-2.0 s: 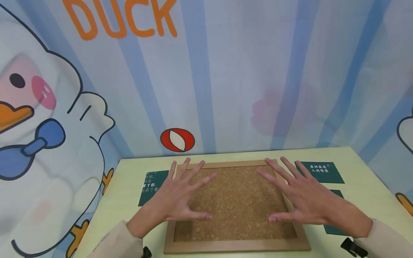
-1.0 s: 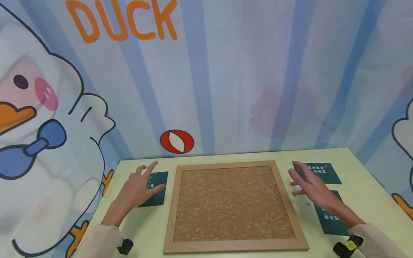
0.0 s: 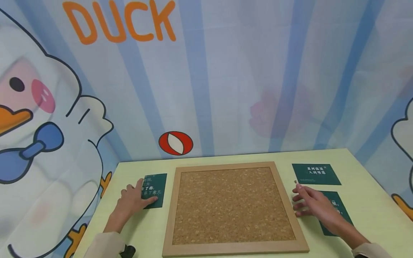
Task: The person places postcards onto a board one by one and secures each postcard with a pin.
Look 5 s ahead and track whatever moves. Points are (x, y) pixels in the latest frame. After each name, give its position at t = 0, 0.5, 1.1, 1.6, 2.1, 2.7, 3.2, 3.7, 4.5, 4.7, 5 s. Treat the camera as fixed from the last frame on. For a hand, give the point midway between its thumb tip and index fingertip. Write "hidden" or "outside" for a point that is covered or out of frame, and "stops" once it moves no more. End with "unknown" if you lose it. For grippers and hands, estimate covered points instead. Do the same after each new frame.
dark green postcard with white and grey text: (151, 191) (149, 194) (149, 195) (148, 196) (147, 198) (148, 196) (152, 194) (170, 197) (189, 210) (193, 215) (192, 217)
left hand: (153, 184) (150, 185) (148, 189) (149, 191) (149, 188) (151, 182) (157, 182) (173, 186) (190, 197) (192, 201) (193, 205)
right hand: (286, 182) (282, 188) (280, 197) stops

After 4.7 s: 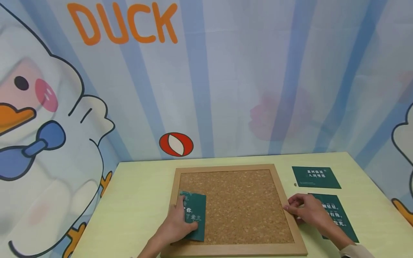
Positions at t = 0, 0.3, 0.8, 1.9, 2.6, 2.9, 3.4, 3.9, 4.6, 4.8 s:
left hand: (191, 202) (192, 205) (193, 208) (192, 210) (188, 210) stops
right hand: (279, 199) (279, 199) (279, 198) (279, 199) (279, 198) (279, 199) (287, 192) (293, 194) (298, 202) (298, 200)

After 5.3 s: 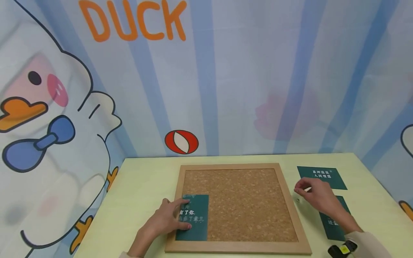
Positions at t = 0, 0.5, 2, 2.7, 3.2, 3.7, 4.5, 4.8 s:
small silver thumbtack: (295, 190) (257, 177) (207, 197) stops
right hand: (286, 185) (253, 175) (206, 191) stops

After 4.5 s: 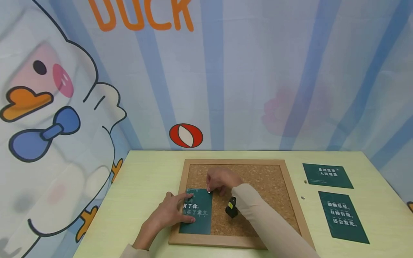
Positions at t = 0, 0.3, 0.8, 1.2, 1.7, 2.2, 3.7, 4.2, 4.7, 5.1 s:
right hand: (208, 186) (208, 185) (209, 186) (209, 184) (211, 181) (241, 170) (327, 198) (333, 203) unknown

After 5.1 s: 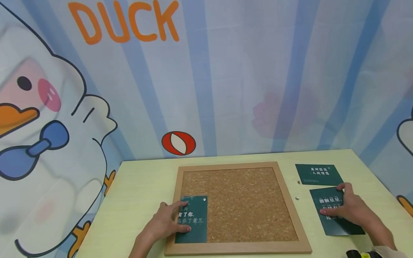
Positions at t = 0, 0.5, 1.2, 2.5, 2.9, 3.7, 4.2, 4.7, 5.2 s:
dark green postcard with three lines of white text: (336, 211) (326, 202) (270, 199) (232, 213) (231, 217) stops
right hand: (320, 194) (313, 183) (261, 183) (227, 197) (227, 200) stops

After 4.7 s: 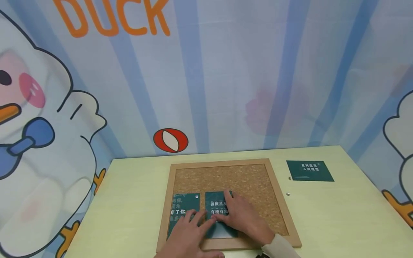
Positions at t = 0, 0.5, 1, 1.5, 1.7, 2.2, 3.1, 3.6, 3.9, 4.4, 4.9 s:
small silver thumbtack: (288, 194) (288, 194) (288, 194) (288, 194) (288, 194) (288, 194) (290, 193) (286, 185) (274, 181) (251, 185) (233, 194)
right hand: (217, 197) (216, 197) (217, 197) (243, 183) (262, 177) (280, 186) (284, 187) (279, 180) (267, 179) (246, 181) (230, 190)

